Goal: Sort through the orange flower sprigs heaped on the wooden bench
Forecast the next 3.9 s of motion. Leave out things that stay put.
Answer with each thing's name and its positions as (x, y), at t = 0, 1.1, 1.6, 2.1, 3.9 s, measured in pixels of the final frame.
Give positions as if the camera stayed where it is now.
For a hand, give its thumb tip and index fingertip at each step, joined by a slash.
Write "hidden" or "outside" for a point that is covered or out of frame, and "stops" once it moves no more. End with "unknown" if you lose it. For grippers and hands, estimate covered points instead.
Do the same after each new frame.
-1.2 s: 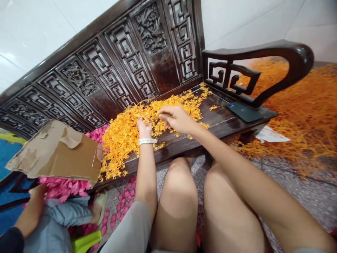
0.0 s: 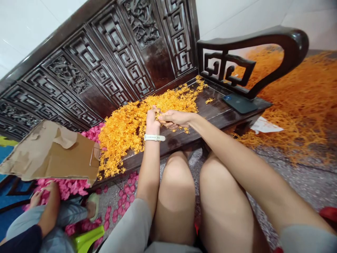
orange flower sprig: (157, 113) (149, 111) (153, 96) (144, 108) (143, 108)
left hand: (159, 108)/(155, 109) (149, 111)/(146, 113) (154, 105)/(153, 108) (148, 108)/(149, 111) (146, 106)/(151, 107)
right hand: (156, 119)/(168, 123) (161, 155)/(168, 153) (161, 108)/(162, 108) (158, 113)/(152, 99) (150, 117)/(153, 119)

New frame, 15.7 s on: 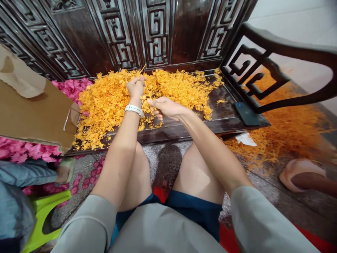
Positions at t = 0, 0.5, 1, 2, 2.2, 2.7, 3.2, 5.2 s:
orange flower sprig: (141, 74) (131, 73) (135, 76) (136, 76) (130, 71) (128, 72) (137, 72) (148, 89)
left hand: (143, 71)/(145, 79) (125, 70)/(132, 77) (145, 69)/(145, 78) (151, 79)/(149, 80) (147, 75)/(145, 78) (141, 71)/(141, 77) (154, 77)/(152, 85) (162, 99)/(161, 98)
right hand: (144, 96)/(155, 109) (144, 118)/(159, 124) (170, 85)/(183, 72) (158, 86)/(165, 92) (147, 97)/(154, 101) (161, 93)/(164, 90) (159, 85)/(163, 93) (145, 120)/(141, 102)

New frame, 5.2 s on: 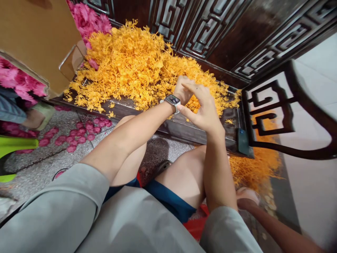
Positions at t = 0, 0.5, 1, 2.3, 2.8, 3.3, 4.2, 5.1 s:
orange flower sprig: (183, 73) (202, 64) (201, 69) (203, 61) (206, 56) (210, 64) (187, 47) (194, 58)
left hand: (189, 91)/(192, 90) (209, 68)/(202, 75) (211, 70)/(200, 84) (215, 61)/(203, 76) (210, 56)/(196, 73) (220, 68)/(204, 79) (191, 48)/(182, 63) (202, 57)/(188, 68)
right hand: (177, 109)/(179, 84) (224, 80)/(208, 90) (217, 84)/(211, 92) (212, 90)/(213, 96) (200, 96)/(202, 104) (229, 84)/(227, 91) (226, 109)/(212, 103) (207, 101)/(200, 107)

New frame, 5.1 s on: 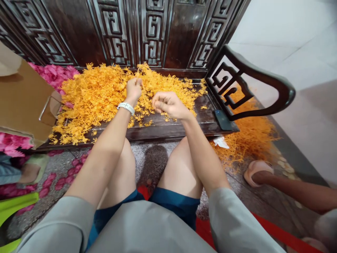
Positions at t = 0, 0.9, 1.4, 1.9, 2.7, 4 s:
orange flower sprig: (142, 73) (153, 85) (159, 92) (156, 88) (152, 81) (133, 70)
left hand: (147, 71)/(142, 82) (158, 88)/(153, 94) (161, 94)/(158, 99) unknown
right hand: (151, 102)/(156, 107) (162, 91)/(170, 81) (161, 92)/(164, 96) (143, 132)/(143, 131) (163, 92)/(165, 97) (171, 85)/(173, 76)

